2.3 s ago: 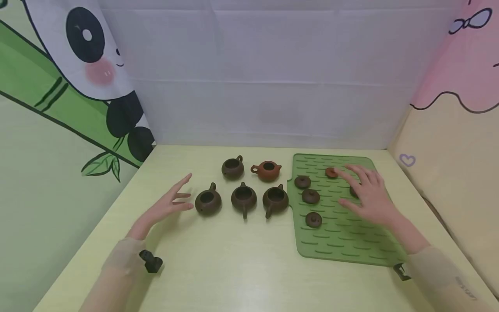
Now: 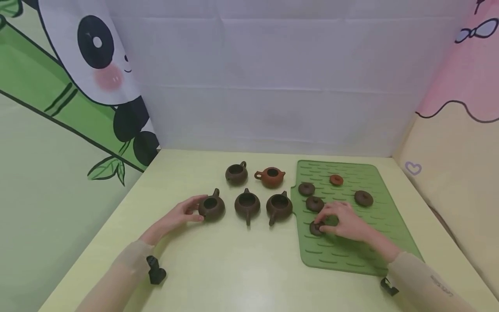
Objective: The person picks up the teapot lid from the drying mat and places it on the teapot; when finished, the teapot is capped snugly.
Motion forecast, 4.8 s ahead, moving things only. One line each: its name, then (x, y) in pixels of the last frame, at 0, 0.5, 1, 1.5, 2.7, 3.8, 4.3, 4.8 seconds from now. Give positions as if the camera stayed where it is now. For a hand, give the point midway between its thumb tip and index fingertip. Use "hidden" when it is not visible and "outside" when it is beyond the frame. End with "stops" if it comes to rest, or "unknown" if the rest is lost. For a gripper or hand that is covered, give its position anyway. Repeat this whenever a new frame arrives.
dark brown teapot lid: (317, 228) (313, 221) (295, 194) (262, 184) (213, 184) (211, 200) stops
right hand: (309, 226) (307, 218) (288, 195) (256, 184) (208, 182) (204, 196) stops

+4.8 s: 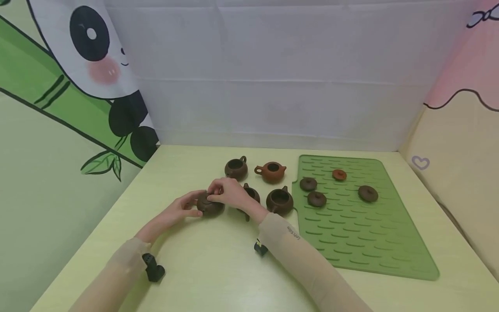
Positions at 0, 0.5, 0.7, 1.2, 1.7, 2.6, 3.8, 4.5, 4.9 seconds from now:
left hand: (199, 200) (199, 200) (199, 200) (199, 200) (191, 189) (223, 185) (232, 196) stops
right hand: (202, 196) (202, 195) (202, 193) (213, 191) (236, 183) (286, 176) (310, 191) (311, 195) (310, 195)

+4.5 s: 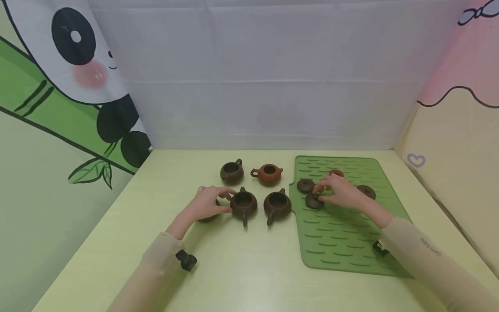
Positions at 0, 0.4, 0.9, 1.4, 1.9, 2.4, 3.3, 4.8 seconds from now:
dark brown teapot lid: (314, 200) (314, 200) (311, 196) (300, 188) (275, 182) (251, 181) (242, 190) (243, 201)
right hand: (309, 197) (309, 197) (305, 192) (294, 186) (270, 179) (247, 178) (238, 187) (237, 196)

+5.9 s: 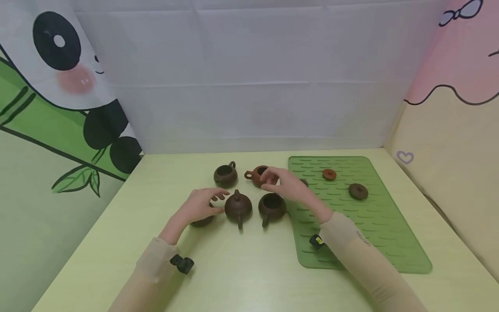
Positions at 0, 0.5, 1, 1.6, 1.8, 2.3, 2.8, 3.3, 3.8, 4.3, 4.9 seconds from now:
dark brown teapot lid: (303, 184) (303, 184) (303, 184) (303, 184) (303, 184) (303, 184) (297, 186) (297, 186) (290, 181) (280, 184) (272, 195)
left hand: (221, 201) (229, 188) (248, 190) (252, 198) (252, 199) (255, 202) stops
right hand: (255, 184) (274, 173) (287, 168) (291, 171) (290, 174) (291, 179) (291, 182) (290, 181) (284, 179) (275, 181) (268, 191)

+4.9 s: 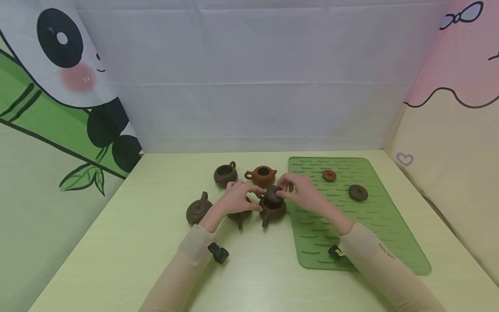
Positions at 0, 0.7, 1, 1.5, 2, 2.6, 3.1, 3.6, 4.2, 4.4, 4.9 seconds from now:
left hand: (257, 201) (257, 201) (257, 201) (251, 189) (226, 166) (207, 169) (208, 174) stops
right hand: (269, 191) (266, 197) (266, 198) (265, 198) (265, 199) (266, 199) (266, 199) (274, 195) (332, 176) (344, 177) (355, 182)

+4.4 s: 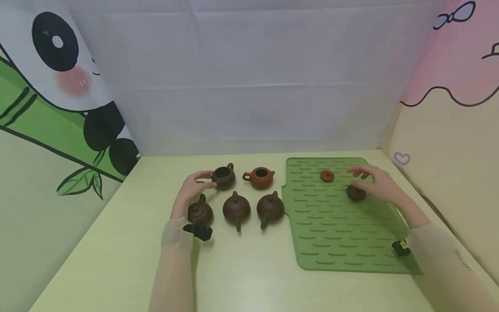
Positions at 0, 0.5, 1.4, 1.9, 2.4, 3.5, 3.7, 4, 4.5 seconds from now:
dark brown teapot lid: (356, 192) (356, 192) (355, 191) (349, 185) (333, 172) (276, 147) (260, 146) (241, 148) (223, 158)
right hand: (339, 177) (351, 182) (349, 188) (342, 182) (327, 169) (270, 145) (255, 144) (235, 145) (217, 154)

